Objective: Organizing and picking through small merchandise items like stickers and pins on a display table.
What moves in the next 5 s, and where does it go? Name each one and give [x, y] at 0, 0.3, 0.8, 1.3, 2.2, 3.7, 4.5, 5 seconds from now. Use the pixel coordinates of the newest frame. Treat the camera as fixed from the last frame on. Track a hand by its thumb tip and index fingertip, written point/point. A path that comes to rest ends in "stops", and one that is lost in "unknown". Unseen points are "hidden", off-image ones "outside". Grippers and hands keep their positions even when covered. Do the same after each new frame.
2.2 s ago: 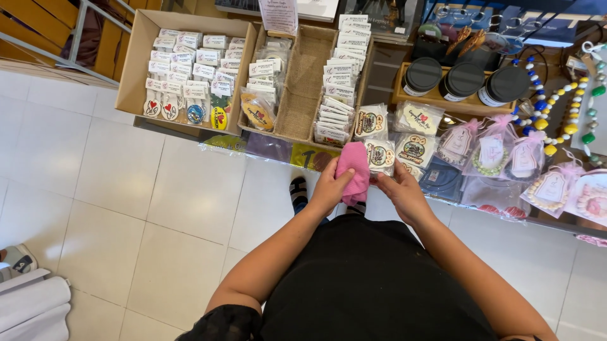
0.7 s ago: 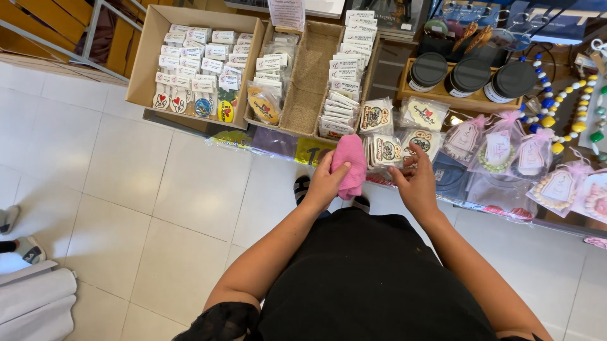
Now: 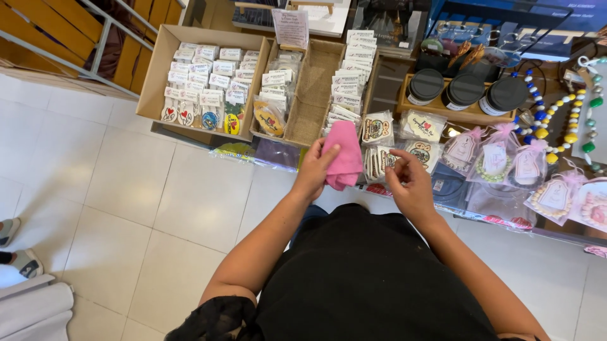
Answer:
pink cloth: [342, 153] [331, 136] [287, 92] [308, 87] [326, 66] [316, 111] [302, 136] [333, 173]
left hand: [337, 145]/[336, 139] [327, 136]/[319, 113] [282, 96]/[282, 74] [308, 80]/[317, 68] [326, 57]/[336, 54] [311, 105]/[322, 109] [301, 131]/[312, 128] [326, 166]/[333, 154]
right hand: [388, 171]/[392, 151] [368, 158]/[370, 141] [329, 141]/[331, 129] [329, 110]/[331, 101] [336, 95]/[336, 91] [326, 122]/[324, 116] [339, 147]/[338, 140] [349, 189]/[356, 161]

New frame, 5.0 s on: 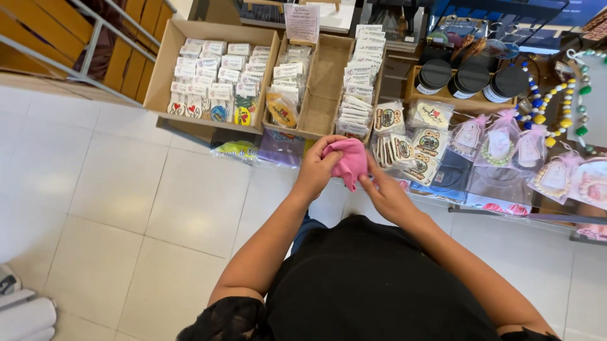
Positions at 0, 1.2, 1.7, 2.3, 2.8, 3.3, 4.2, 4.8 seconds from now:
pink cloth: [348, 160] [404, 180] [377, 164] [362, 155] [348, 157] [333, 137] [363, 109] [352, 67]
bagged cream souvenir magnet: [389, 117] [389, 117] [389, 117] [389, 117] [389, 117] [387, 120] [383, 113] [381, 108]
left hand: [341, 153]/[347, 141] [415, 198]/[409, 155] [377, 176]/[378, 148] [346, 144]/[360, 140] [338, 150]/[346, 143] [321, 135]/[331, 118] [344, 122]/[367, 101] [333, 91]/[350, 63]
right hand: [364, 175]/[369, 148] [417, 180]/[412, 171] [414, 171]/[418, 167] [430, 165]/[427, 161] [401, 129]/[405, 125] [395, 121]/[399, 125] [395, 114]/[393, 105] [383, 118]/[395, 110]

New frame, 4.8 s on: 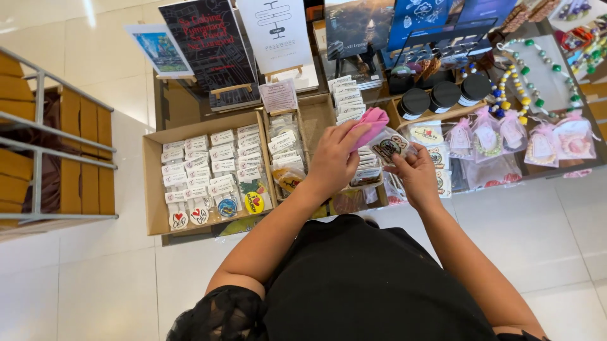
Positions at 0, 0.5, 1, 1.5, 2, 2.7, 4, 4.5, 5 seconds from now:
pink cloth: [369, 127] [373, 142] [334, 165] [287, 139] [281, 134] [282, 144] [294, 149] [348, 155] [387, 166]
bagged cream souvenir magnet: [390, 147] [395, 154] [362, 139] [322, 104] [312, 106] stops
left hand: [355, 152]/[368, 125] [359, 159]/[373, 136] [332, 167]/[330, 146] [287, 145]/[279, 125] [281, 138]/[276, 120] [281, 150]/[276, 131] [292, 156]/[288, 135] [345, 161]/[343, 139] [387, 169]/[383, 149]
right hand: [397, 156]/[402, 144] [401, 158]/[400, 150] [374, 140]/[375, 134] [330, 107]/[337, 98] [321, 104]/[324, 97] [324, 99]/[326, 94] [339, 102]/[339, 98] [420, 140]/[420, 134] [420, 158]/[420, 156]

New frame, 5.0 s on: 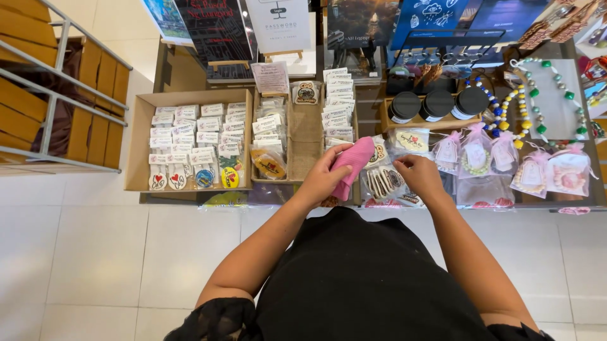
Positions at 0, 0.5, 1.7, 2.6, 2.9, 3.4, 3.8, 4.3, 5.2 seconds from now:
pink cloth: [352, 165] [345, 168] [376, 161] [314, 147] [308, 147] [281, 144] [245, 129] [241, 124] [250, 136]
bagged cream souvenir magnet: [377, 151] [371, 151] [375, 141] [353, 168] [346, 159] [318, 117] [303, 97] [306, 97] [302, 92]
left hand: [350, 167]/[352, 147] [343, 171]/[343, 151] [360, 181]/[376, 155] [307, 159]/[321, 139] [302, 161]/[310, 137] [276, 146]/[279, 127] [241, 132]/[241, 113] [236, 130]/[237, 110] [247, 141]/[249, 121]
right hand: [396, 163]/[398, 162] [382, 162]/[390, 162] [398, 146]/[384, 144] [356, 172]/[351, 163] [352, 158]/[349, 149] [327, 122]/[329, 116] [310, 97]/[315, 94] [313, 98]/[316, 93] [311, 88]/[310, 80]

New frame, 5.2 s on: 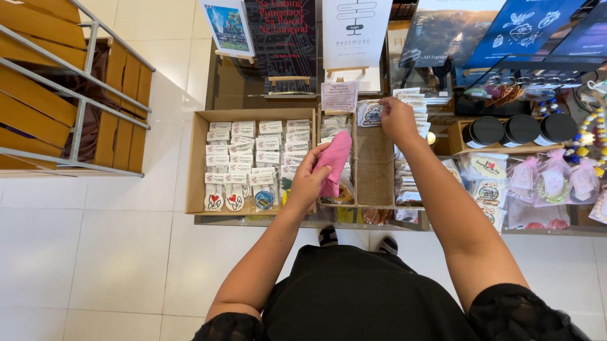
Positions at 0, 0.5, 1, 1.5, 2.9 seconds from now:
pink cloth: [332, 162] [357, 169] [431, 186] [443, 205] [525, 214]
bagged cream souvenir magnet: [443, 175] [443, 175] [443, 175] [443, 175] [494, 195]
left hand: [330, 168]/[330, 146] [353, 176]/[354, 152] [422, 192]/[425, 164] [439, 198]/[441, 194] [495, 231]/[528, 209]
right hand: [383, 111]/[381, 102] [424, 130]/[422, 125] [485, 184]/[484, 175] [459, 190]/[463, 191] [502, 202]/[492, 193]

